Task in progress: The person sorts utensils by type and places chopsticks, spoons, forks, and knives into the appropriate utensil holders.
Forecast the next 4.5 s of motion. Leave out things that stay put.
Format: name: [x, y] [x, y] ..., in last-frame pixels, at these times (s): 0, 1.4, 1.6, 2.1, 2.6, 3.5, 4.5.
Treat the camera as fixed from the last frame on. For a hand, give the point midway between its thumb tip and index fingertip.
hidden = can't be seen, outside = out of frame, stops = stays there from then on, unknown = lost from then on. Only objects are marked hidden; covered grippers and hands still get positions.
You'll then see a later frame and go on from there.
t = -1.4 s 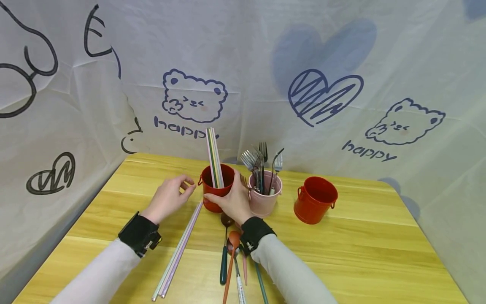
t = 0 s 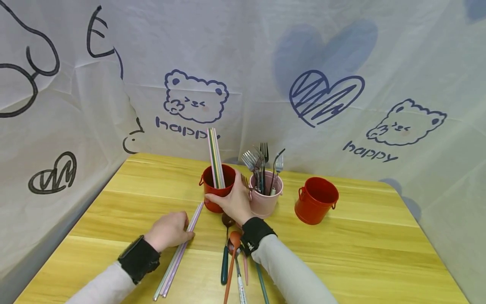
pale green chopstick: [178, 249] [179, 249] [177, 247] [176, 241] [176, 230] [185, 172] [198, 151]
left hand: [192, 229] [188, 230] [188, 227] [186, 222] [185, 211] [190, 160] [200, 146]

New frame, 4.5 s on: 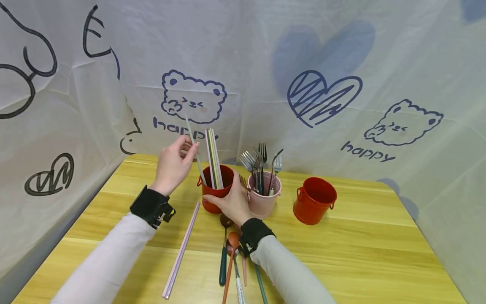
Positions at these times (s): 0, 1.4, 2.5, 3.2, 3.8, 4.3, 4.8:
pale green chopstick: [196, 152] [207, 163] hidden hidden hidden hidden hidden
left hand: [198, 147] [207, 160] [190, 179] [186, 224] [188, 232] stops

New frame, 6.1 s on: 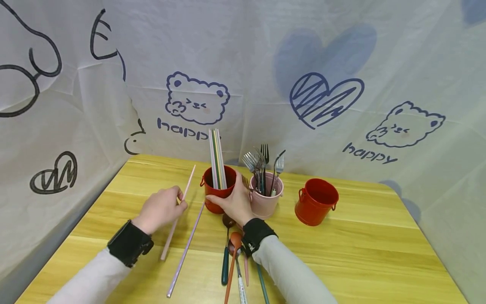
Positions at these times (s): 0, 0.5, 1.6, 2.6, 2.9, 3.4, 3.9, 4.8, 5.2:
pale pink chopstick: [179, 212] [186, 180] [204, 152] hidden hidden hidden hidden hidden hidden
left hand: [185, 201] [189, 172] [204, 152] [196, 185] [196, 195] [194, 216] [195, 229] [194, 228] [191, 225]

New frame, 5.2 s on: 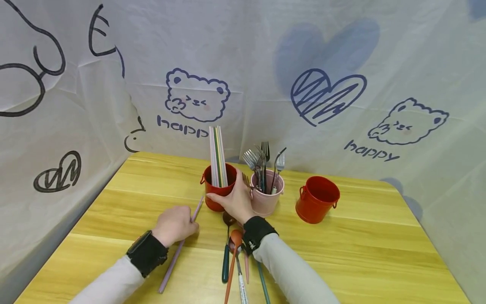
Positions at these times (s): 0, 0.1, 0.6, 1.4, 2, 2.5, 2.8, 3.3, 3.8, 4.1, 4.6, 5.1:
lavender chopstick: [183, 241] [182, 240] [179, 224] [186, 191] [193, 143] [196, 139] [207, 169] [215, 162] stops
left hand: [192, 223] [191, 221] [188, 206] [190, 175] [193, 137] [197, 133] [203, 147] [202, 169] [203, 190] [207, 198] [215, 217] [223, 226]
right hand: [219, 177] [219, 178] [219, 178] [219, 178] [219, 178] [220, 178] [220, 177] [220, 177] [223, 180] [227, 186] [235, 203] [262, 214]

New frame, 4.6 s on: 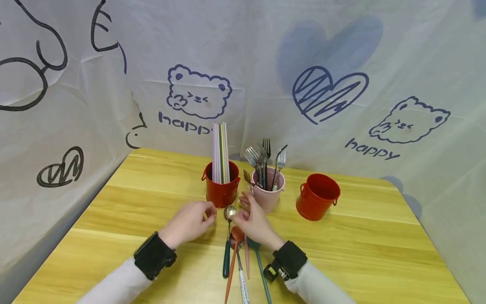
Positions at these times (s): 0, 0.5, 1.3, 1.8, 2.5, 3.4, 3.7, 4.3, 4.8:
gold spoon with dark green handle: [228, 241] [228, 241] [228, 241] [228, 241] [226, 241] [222, 240] [227, 225] [245, 224] [279, 198]
left hand: [216, 214] [224, 223] [230, 226] [231, 228] [230, 230] [226, 224] [231, 213] [250, 215] [279, 194]
right hand: [236, 200] [263, 211] [325, 185] [317, 186] [313, 188] stops

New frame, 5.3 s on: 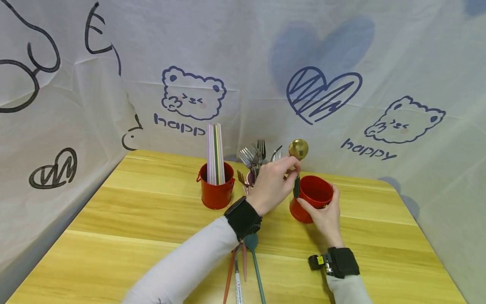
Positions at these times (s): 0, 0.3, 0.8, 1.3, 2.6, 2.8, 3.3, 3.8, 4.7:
gold spoon with dark green handle: [298, 169] [311, 161] [312, 176] [318, 186] stops
left hand: [295, 170] [306, 163] [308, 172] [304, 185] [256, 220] [245, 225] [234, 236] [232, 243] [230, 245]

